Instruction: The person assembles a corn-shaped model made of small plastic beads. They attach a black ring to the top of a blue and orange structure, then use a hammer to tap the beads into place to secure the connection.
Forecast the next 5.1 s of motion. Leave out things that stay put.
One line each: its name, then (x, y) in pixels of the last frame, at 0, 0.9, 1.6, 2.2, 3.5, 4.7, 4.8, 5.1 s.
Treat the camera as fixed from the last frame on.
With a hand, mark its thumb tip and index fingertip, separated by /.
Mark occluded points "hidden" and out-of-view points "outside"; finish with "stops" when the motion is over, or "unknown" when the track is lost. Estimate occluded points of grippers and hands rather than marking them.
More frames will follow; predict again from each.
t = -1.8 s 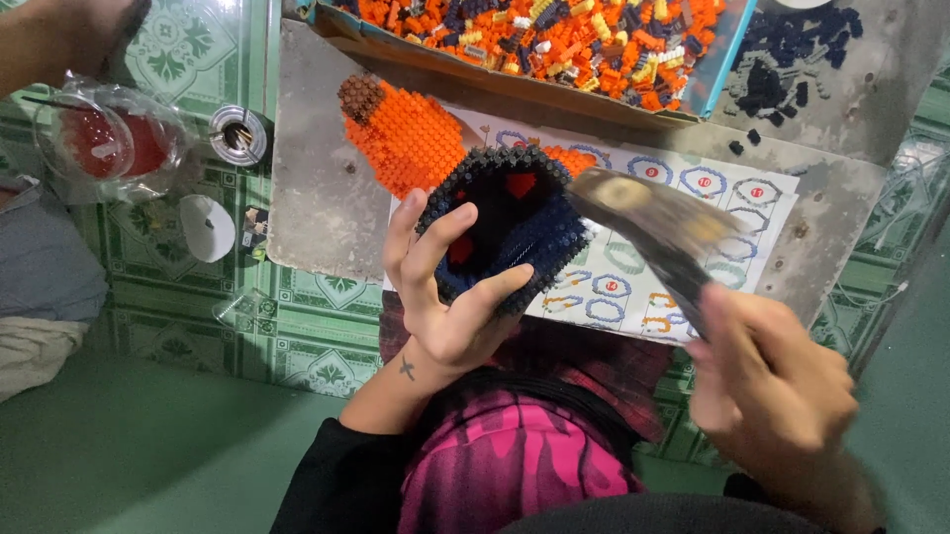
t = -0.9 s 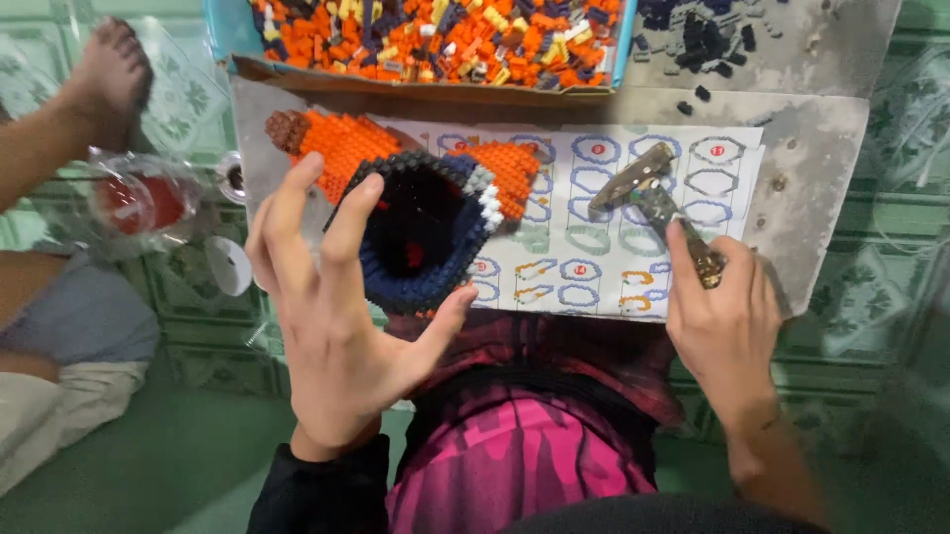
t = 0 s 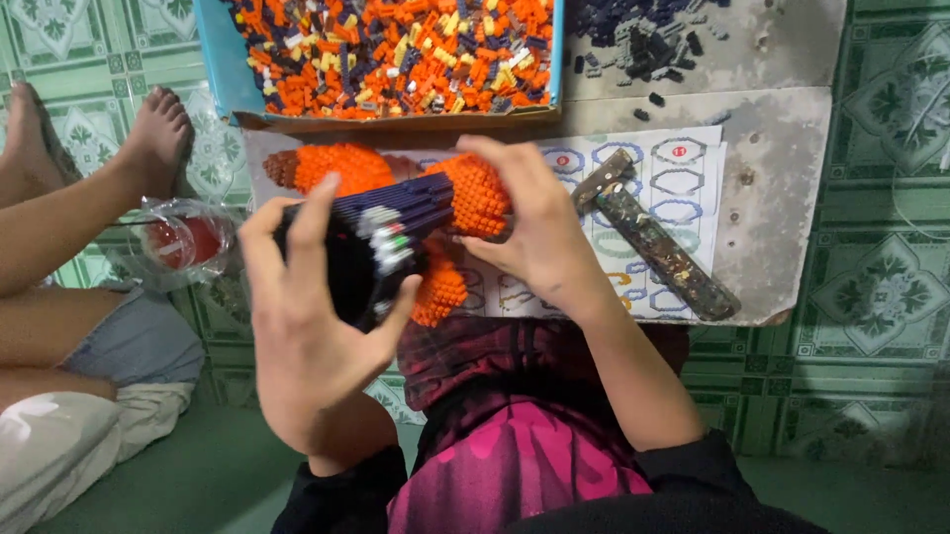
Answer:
navy hollow block model body: (371, 245) (376, 273) (340, 276) (381, 286) (325, 253) (452, 281) (457, 280) (461, 280)
orange block tail with brown tip: (334, 168) (395, 187) (390, 198) (439, 229) (383, 197) (396, 182) stops
navy and orange block leg: (463, 197) (498, 273) (469, 302) (484, 344) (446, 316) (498, 234) stops
navy and orange block leg: (436, 286) (425, 332) (392, 349) (388, 379) (359, 358) hidden hidden hidden
left hand: (406, 284)/(327, 182) (410, 312)/(358, 210) (374, 323)/(317, 223) (396, 343)/(386, 242) (347, 267)/(326, 251) (497, 323)/(476, 285) (497, 328)/(472, 276) (508, 322)/(483, 275)
right hand: (457, 252)/(463, 142) (543, 226)/(491, 233) (544, 285)/(457, 245) (497, 329)/(478, 288) (466, 314)/(450, 262) (532, 285)/(554, 324) (536, 288)/(559, 323) (534, 287)/(567, 308)

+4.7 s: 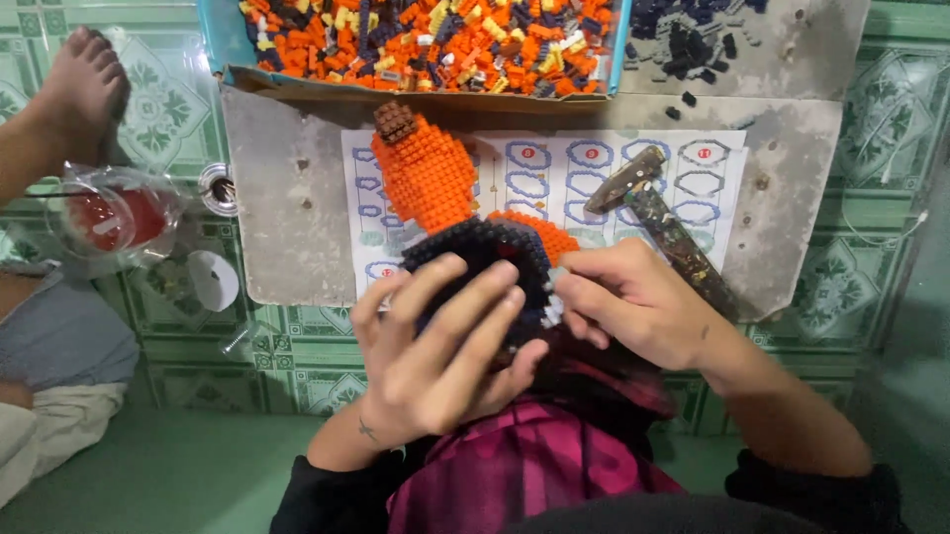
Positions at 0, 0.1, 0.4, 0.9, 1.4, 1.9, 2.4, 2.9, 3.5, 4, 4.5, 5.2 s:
worn metal hammer: (665, 230) (665, 230) (665, 230) (665, 230) (665, 230) (653, 221) (736, 215) (714, 275) (742, 300) (738, 320) (699, 200) (666, 229)
navy hollow block model body: (482, 282) (486, 281) (487, 280) (486, 281) (478, 288) (450, 289) (494, 297) (492, 295) (494, 296) (492, 296) (491, 293) (355, 256)
orange block tail with brown tip: (425, 171) (425, 172) (418, 171) (411, 163) (412, 164) (382, 164) (407, 169) (403, 169) (402, 166) (402, 165) (401, 167) (415, 162)
navy and orange block leg: (534, 233) (535, 235) (526, 234) (517, 233) (524, 239) (457, 223) hidden hidden hidden hidden hidden (513, 288)
navy and orange block leg: hidden hidden hidden hidden hidden (365, 315) hidden hidden hidden hidden hidden (407, 350)
left hand: (537, 329)/(518, 289) (534, 334)/(511, 279) (541, 327)/(519, 277) (475, 301)/(466, 229) (447, 254)/(446, 211) (451, 348)/(426, 244) (490, 325)/(452, 228) (489, 327)/(455, 231) (484, 311)/(452, 232) (477, 308)/(453, 232) (497, 335)/(445, 245) (342, 302)/(312, 242)
right hand: (565, 288)/(586, 328) (568, 290)/(591, 327) (564, 289)/(599, 311) (566, 291)/(562, 315) (567, 295)/(573, 299) (643, 261)/(673, 198) (733, 277)/(747, 206) (744, 360)/(718, 277) (733, 360)/(731, 308) (721, 345)/(705, 320) (716, 264)/(710, 215) (570, 372)/(549, 212)

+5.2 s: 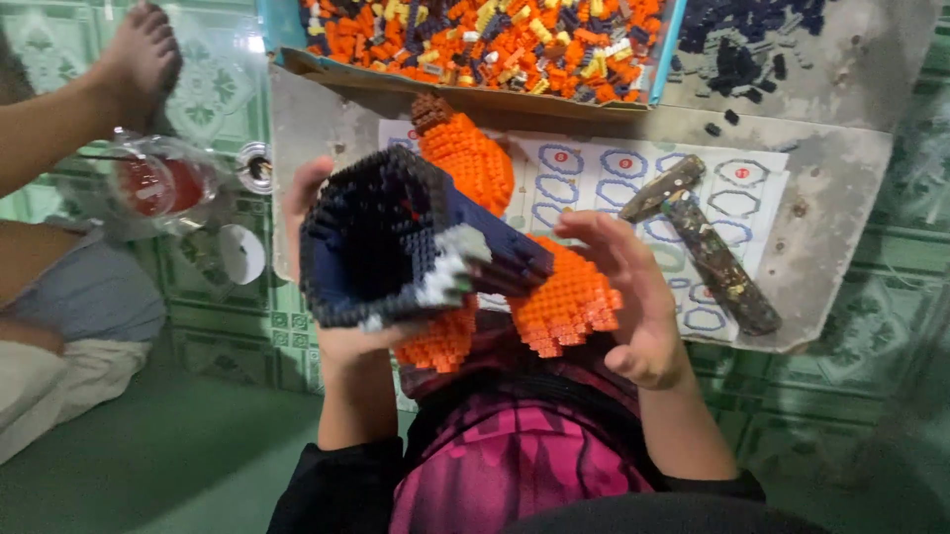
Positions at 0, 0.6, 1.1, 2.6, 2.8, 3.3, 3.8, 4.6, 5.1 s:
navy hollow block model body: (398, 240) (344, 286) (330, 284) (232, 325) (220, 320) (263, 321) (282, 317) (279, 326) (286, 341)
orange block tail with brown tip: (468, 156) (457, 198) (443, 198) (365, 201) (362, 202) (379, 202) (390, 198) (391, 201) (401, 203)
navy and orange block leg: (549, 289) (502, 345) (513, 334) hidden hidden hidden (345, 189) stops
navy and orange block leg: (438, 338) (415, 361) (401, 346) (360, 326) (358, 323) (373, 325) (385, 321) (395, 315) (400, 322)
left hand: (381, 283)/(359, 222) (340, 272)/(314, 215) (311, 318)/(271, 233) (241, 361)/(164, 229) (256, 385)/(169, 260) (260, 348)/(217, 266) (226, 312)/(213, 295) (259, 324)/(216, 291) (234, 309)/(231, 297)
right hand: (601, 377)/(595, 217) (479, 434)/(489, 324) (502, 411)/(516, 329) (367, 345)/(352, 282) (370, 344)/(354, 281) (363, 341)/(352, 279) (349, 322)/(347, 279) (365, 335)/(368, 277) (376, 336)/(375, 277)

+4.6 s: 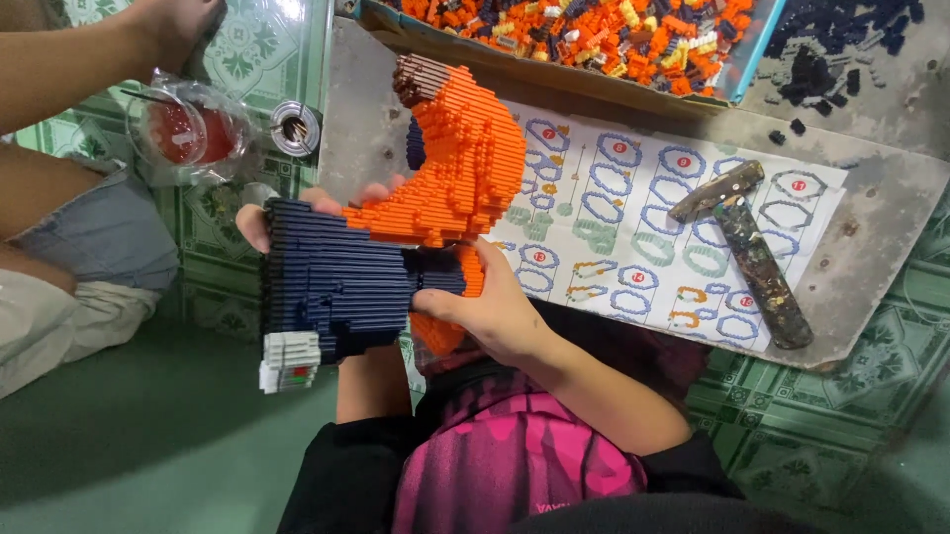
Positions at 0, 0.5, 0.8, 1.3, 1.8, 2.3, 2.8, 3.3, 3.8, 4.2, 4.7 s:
navy hollow block model body: (335, 285) (339, 301) (339, 312) (360, 303) (365, 324) (390, 308) (418, 326) (454, 299) (392, 305) (277, 322) (245, 320)
orange block tail with brown tip: (463, 163) (469, 167) (472, 168) (484, 162) (526, 168) (543, 157) (519, 151) (560, 133) (576, 141) (458, 145) (416, 139)
navy and orange block leg: (445, 285) (447, 292) (449, 299) (470, 301) (495, 294) (511, 302) (539, 256) (590, 245) (526, 308) (400, 290) (384, 247)
left hand: (316, 280)/(272, 241) (287, 262)/(287, 249) (245, 304)/(281, 258) (306, 287)/(285, 259) (399, 371)/(338, 298) (438, 379)/(361, 262) (473, 395)/(364, 250) (519, 378)/(381, 201) (444, 380)/(317, 193) (331, 392)/(198, 220) (298, 397)/(157, 232)
right hand: (416, 302)/(418, 242) (424, 304)/(422, 243) (415, 314)/(417, 241) (447, 316)/(446, 247) (479, 322)/(481, 255) (494, 329)/(505, 241) (481, 322)/(486, 252) (516, 273)/(525, 248) (492, 307)/(537, 256) (380, 312)/(375, 246) (368, 268)/(348, 206)

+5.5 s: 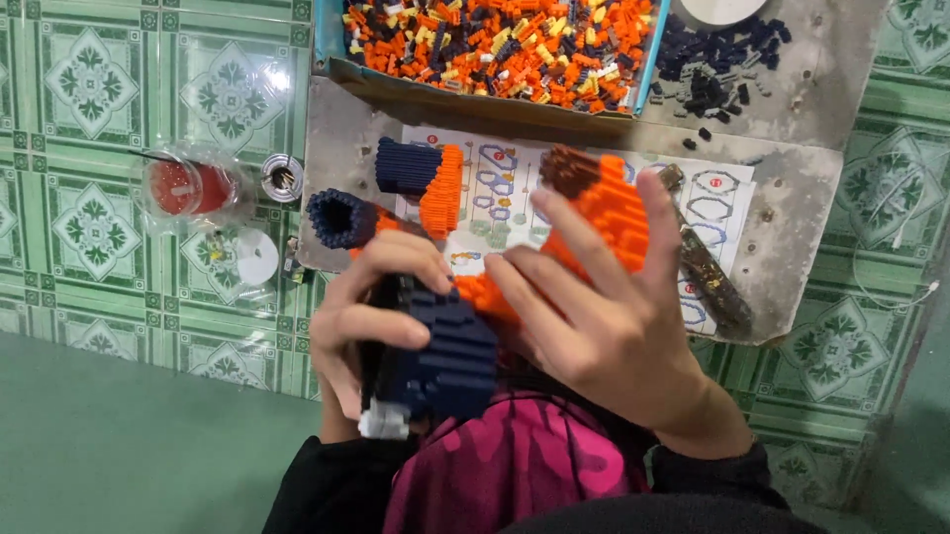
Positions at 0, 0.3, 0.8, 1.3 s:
navy hollow block model body: (433, 353) (428, 385) (359, 354) (334, 331)
orange block tail with brown tip: (597, 223) (599, 240) (593, 217) (505, 195)
left hand: (371, 425)/(427, 337) (363, 430)/(427, 374) (343, 359)/(339, 331) (338, 403)/(317, 278)
right hand: (499, 280)/(487, 253) (510, 312)/(500, 288) (560, 285)/(580, 224) (508, 265)/(515, 206)

